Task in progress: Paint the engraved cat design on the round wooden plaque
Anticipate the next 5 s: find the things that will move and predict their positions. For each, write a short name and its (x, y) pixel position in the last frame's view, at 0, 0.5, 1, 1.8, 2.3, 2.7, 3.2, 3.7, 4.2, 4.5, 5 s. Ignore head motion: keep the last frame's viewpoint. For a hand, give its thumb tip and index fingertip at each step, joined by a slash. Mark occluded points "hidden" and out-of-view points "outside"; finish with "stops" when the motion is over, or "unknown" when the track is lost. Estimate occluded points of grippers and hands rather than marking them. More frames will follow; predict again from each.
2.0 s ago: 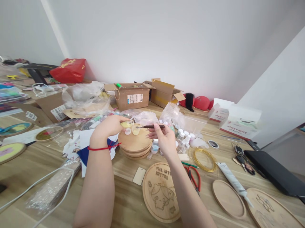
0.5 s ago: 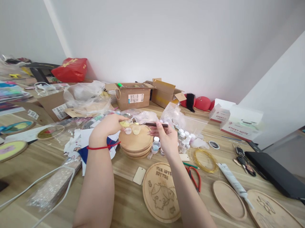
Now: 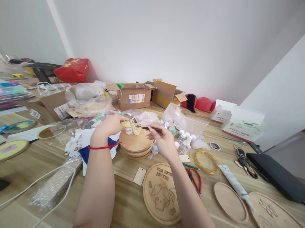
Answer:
small jar of yellow pigment: (127, 124) (130, 124) (133, 126) (126, 123) (127, 124) (130, 124) (133, 125) (126, 124) (126, 125) (127, 124) (129, 125)
left hand: (128, 130)/(131, 123) (131, 131)/(137, 123) (133, 132)/(141, 124) (126, 130)/(130, 122) (125, 129)/(132, 122) (129, 131)/(137, 123) (131, 132)/(140, 124) (124, 130)/(131, 123) (125, 131)/(130, 123) (124, 131)/(131, 123) (128, 130)/(135, 124)
right hand: (150, 128)/(149, 127) (154, 123)/(152, 125) (153, 123)/(151, 125) (156, 123)/(154, 125) (151, 127)/(150, 126) (153, 124)/(152, 125) (154, 123)/(153, 128) (157, 122)/(155, 126) (151, 127)/(151, 127) stops

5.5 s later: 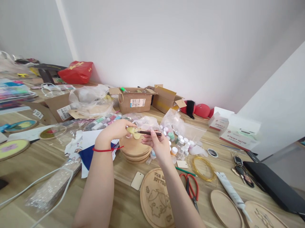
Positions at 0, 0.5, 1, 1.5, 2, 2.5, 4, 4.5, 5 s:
dark-handled craft spatula: (148, 133) (150, 132) (151, 134) (154, 131) (147, 133) (149, 132) (150, 134) (152, 131) (147, 133)
left hand: (130, 136)/(137, 130) (126, 135)/(133, 129) (124, 135)/(130, 128) (124, 134)/(131, 127) (129, 134)/(138, 130) (133, 135)/(139, 131) (125, 133)/(131, 126) (125, 133)/(132, 126) (130, 134)/(138, 128)

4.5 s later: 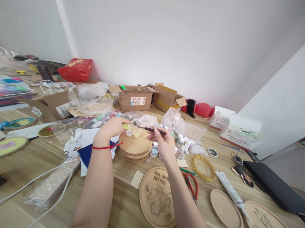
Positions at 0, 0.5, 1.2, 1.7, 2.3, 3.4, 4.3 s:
left hand: (124, 131)/(132, 124) (129, 133)/(138, 127) (127, 132)/(136, 127) (124, 131)/(130, 124) (124, 130)/(132, 123) (130, 133)/(138, 127) (124, 131)/(130, 124)
right hand: (154, 129)/(153, 129) (149, 130)/(147, 131) (154, 128)/(151, 130) (155, 128)/(154, 131) (151, 132)/(150, 131) (154, 127)/(152, 130) (150, 133)/(148, 132)

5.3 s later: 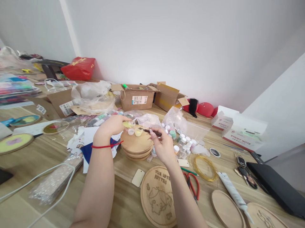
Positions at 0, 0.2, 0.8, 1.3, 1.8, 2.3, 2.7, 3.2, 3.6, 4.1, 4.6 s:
dark-handled craft spatula: (150, 132) (154, 129) (168, 123) (180, 123) (187, 125) (197, 130) (195, 129) (178, 131) (176, 128) (176, 132) (174, 132)
small jar of yellow pigment: (128, 124) (128, 121) (149, 114) (169, 119) (179, 122) (188, 122) (186, 123) (168, 127) (167, 130) (164, 130) (163, 130)
white jar cap: (131, 132) (131, 132) hidden hidden hidden (131, 130) (130, 128) (153, 121) (160, 121) (165, 121) (164, 120)
left hand: (126, 129)/(132, 122) (128, 127)/(131, 121) (152, 122)/(150, 113) (173, 128)/(169, 121) (158, 118)/(159, 114) (131, 135)/(131, 129) (132, 130)/(129, 130) (157, 126)/(156, 117) (160, 125)/(166, 112) (168, 119)/(167, 118) (169, 122)/(166, 118)
right hand: (152, 132)/(149, 131) (156, 128)/(154, 126) (158, 129)/(162, 123) (167, 129)/(173, 121) (172, 128)/(178, 121) (179, 128)/(186, 121) (177, 130)/(184, 122) (163, 134)/(168, 125) (162, 138)/(166, 128) (158, 136)/(165, 129) (156, 135)/(165, 131)

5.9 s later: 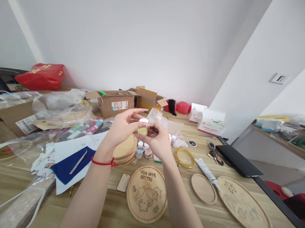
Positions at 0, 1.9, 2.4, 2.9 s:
dark-handled craft spatula: (154, 129) (199, 131) (198, 131) (193, 129)
small jar of yellow pigment: (143, 129) hidden (161, 165) (161, 165)
white jar cap: (143, 121) hidden (162, 161) (162, 161)
left hand: (148, 123)/(146, 111) (163, 160)/(168, 160) (122, 140)/(115, 129) (124, 138)/(121, 134)
right hand: (137, 136)/(146, 130) (187, 129)/(190, 129) (186, 129)/(189, 128) (189, 125)/(186, 125)

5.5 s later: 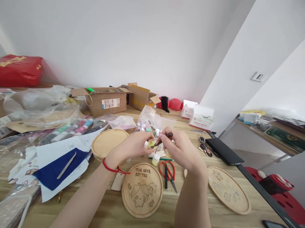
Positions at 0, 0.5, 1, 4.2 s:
dark-handled craft spatula: (163, 139) (163, 136) (157, 133) (161, 133)
right hand: (161, 135)/(160, 144) (160, 132)/(159, 140) (153, 131)/(153, 136) (158, 128)/(156, 137)

